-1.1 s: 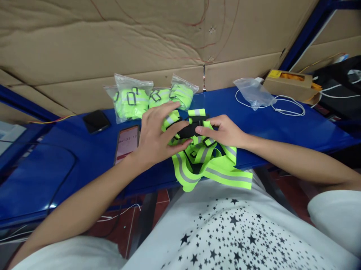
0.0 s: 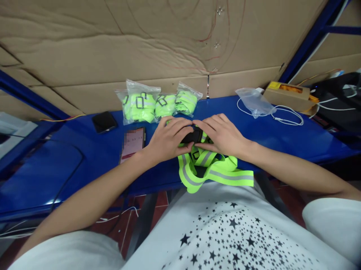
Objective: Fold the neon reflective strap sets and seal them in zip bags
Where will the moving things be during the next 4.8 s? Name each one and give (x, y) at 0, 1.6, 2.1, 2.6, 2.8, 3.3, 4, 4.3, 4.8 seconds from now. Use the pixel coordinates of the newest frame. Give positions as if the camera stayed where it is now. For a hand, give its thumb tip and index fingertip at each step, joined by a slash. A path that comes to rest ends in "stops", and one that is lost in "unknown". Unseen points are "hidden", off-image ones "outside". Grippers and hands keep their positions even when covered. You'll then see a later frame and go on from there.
neon reflective strap set with black buckle: (206, 157) (183, 114) (183, 112) (194, 122) (201, 119) (197, 123) (197, 112) (193, 116) (201, 121)
right hand: (196, 144)/(194, 122) outside/(338, 36) (339, 45)/(334, 74) (276, 57)/(277, 45) (229, 95)/(214, 79) (209, 115)/(195, 100) (202, 77)/(201, 40) (209, 98)/(196, 83) (223, 105)/(209, 102)

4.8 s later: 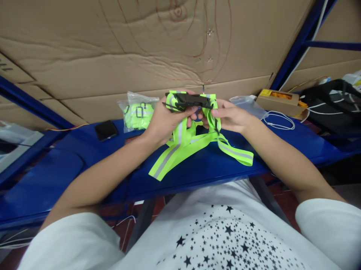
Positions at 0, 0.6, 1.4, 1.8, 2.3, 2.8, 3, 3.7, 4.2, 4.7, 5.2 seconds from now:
neon reflective strap set with black buckle: (193, 129) (199, 123) (194, 128) (197, 126) (196, 123) (196, 122) (197, 123) (193, 135) (192, 137) (185, 131) (186, 134)
left hand: (205, 108)/(197, 98) (207, 116)/(206, 111) (205, 120)/(202, 112) (208, 119)/(209, 113) (210, 128)/(212, 118) (218, 131)/(218, 123) (217, 136)/(217, 131) (198, 120)/(212, 127) (197, 129)/(203, 126) (197, 143)/(204, 132) (185, 123)/(198, 124)
right hand: (210, 114)/(200, 112) (204, 99)/(199, 99) (195, 107)/(195, 97) (200, 101)/(199, 90) (200, 100)/(197, 87) (199, 100)/(192, 89) (198, 99)/(194, 88) (201, 127)/(185, 122) (193, 132)/(188, 127) (195, 121)/(171, 116) (199, 134)/(174, 115)

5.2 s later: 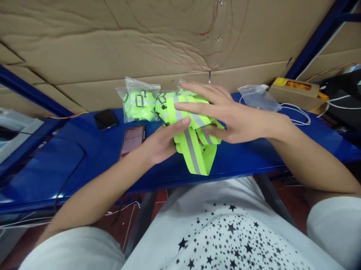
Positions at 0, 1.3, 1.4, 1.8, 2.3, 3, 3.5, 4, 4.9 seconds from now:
neon reflective strap set with black buckle: (191, 127) (177, 114) (177, 115) (189, 128) (184, 138) (199, 139) (194, 141) (188, 138) (174, 116)
left hand: (189, 114)/(203, 116) (178, 102)/(187, 99) (183, 109)/(189, 103) (193, 133)/(207, 122) (111, 123)/(189, 95) (198, 146)/(187, 99) (185, 137)/(194, 128) (170, 111)/(193, 115) (166, 106)/(172, 96)
right hand: (205, 128)/(177, 105) (204, 110)/(206, 117) (203, 107)/(203, 105) (194, 126)/(192, 110) (204, 133)/(187, 130) (196, 138)/(191, 119) (200, 129)/(187, 116) (200, 129)/(183, 117) (186, 138)/(183, 132)

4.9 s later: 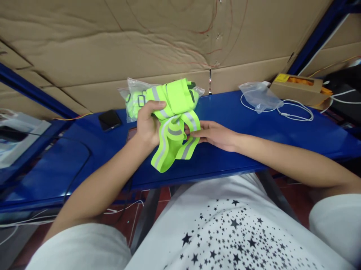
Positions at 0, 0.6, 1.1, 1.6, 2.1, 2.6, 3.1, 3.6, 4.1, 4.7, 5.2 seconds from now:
neon reflective strap set with black buckle: (176, 114) (182, 116) (187, 123) (192, 135) (193, 125) (191, 124) (188, 124) (194, 121) (186, 115) stops
left hand: (168, 104)/(174, 94) (175, 106)/(178, 94) (190, 129)/(184, 97) (197, 143)/(197, 107) (204, 136)/(200, 124) (186, 130)/(186, 116) (194, 124)/(191, 111) (197, 131)/(195, 111) (174, 101)/(181, 106) (189, 114)/(185, 106) (192, 119)/(179, 102)
right hand: (188, 135)/(184, 130) (189, 141)/(186, 133) (196, 121)/(192, 95) (198, 139)/(187, 115) (198, 128)/(189, 102) (208, 117)/(185, 114) (197, 137)/(183, 117) (193, 126)/(192, 107) (204, 118)/(183, 108) (196, 135)/(185, 104) (229, 92)/(231, 84)

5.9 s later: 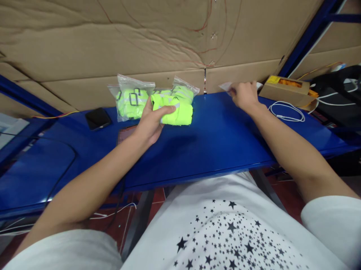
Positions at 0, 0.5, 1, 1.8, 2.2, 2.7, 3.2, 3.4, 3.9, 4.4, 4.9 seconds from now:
neon reflective strap set with black buckle: (172, 110) (169, 110) (174, 111) (182, 114) (173, 109) (181, 113) (191, 124) (198, 132) (206, 141) (197, 129) (196, 133)
clear plastic zip bag: (240, 90) (223, 108) (222, 115) (211, 125) (206, 117) (206, 127) (207, 141) (209, 140) (214, 139) (208, 129) (203, 129)
left hand: (177, 109)/(165, 97) (175, 108)/(161, 98) (177, 106)/(173, 99) (185, 114)/(174, 98) (180, 109)/(164, 98) (189, 117)/(175, 101) (189, 124)/(190, 115) (193, 126)/(196, 120) (200, 131)/(203, 120) (187, 113)/(182, 109) (189, 112)/(192, 110)
right hand: (232, 92)/(230, 94) (203, 118)/(211, 118) (199, 126)/(203, 124) (190, 125)/(191, 118) (197, 112)/(202, 111) (190, 121)/(189, 104) (190, 134)/(185, 115) (192, 141)/(180, 112) (189, 130)/(185, 107) (196, 102)/(194, 97) (195, 107)/(195, 106)

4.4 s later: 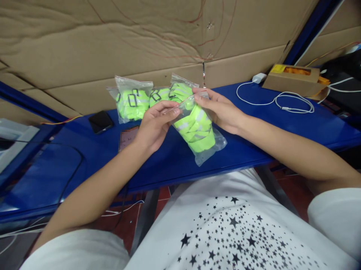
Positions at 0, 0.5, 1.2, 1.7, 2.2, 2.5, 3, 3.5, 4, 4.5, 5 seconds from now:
neon reflective strap set with black buckle: (195, 127) (195, 131) (183, 128) (183, 130) (182, 131) (183, 133) (184, 137) (185, 139) (189, 147) stops
clear plastic zip bag: (199, 130) (196, 129) (184, 127) (184, 128) (182, 130) (183, 131) (183, 135) (183, 136) (186, 143) stops
left hand: (184, 111)/(179, 108) (186, 110)/(189, 108) (170, 99)/(176, 103) (168, 98)/(174, 105) (169, 99)/(174, 105) (172, 100)/(177, 107) (187, 113)/(182, 109) (188, 116)/(184, 111) (194, 122)/(190, 116) (193, 118)/(192, 118) (188, 115)/(188, 115)
right hand: (192, 99)/(191, 94) (192, 104)/(193, 103) (196, 93)/(200, 99) (195, 97)/(200, 102) (195, 103)/(199, 105) (193, 107)/(199, 108) (193, 112)/(201, 110) (193, 114)/(199, 113) (194, 121)/(200, 119) (190, 123)/(198, 121) (195, 119)/(197, 119)

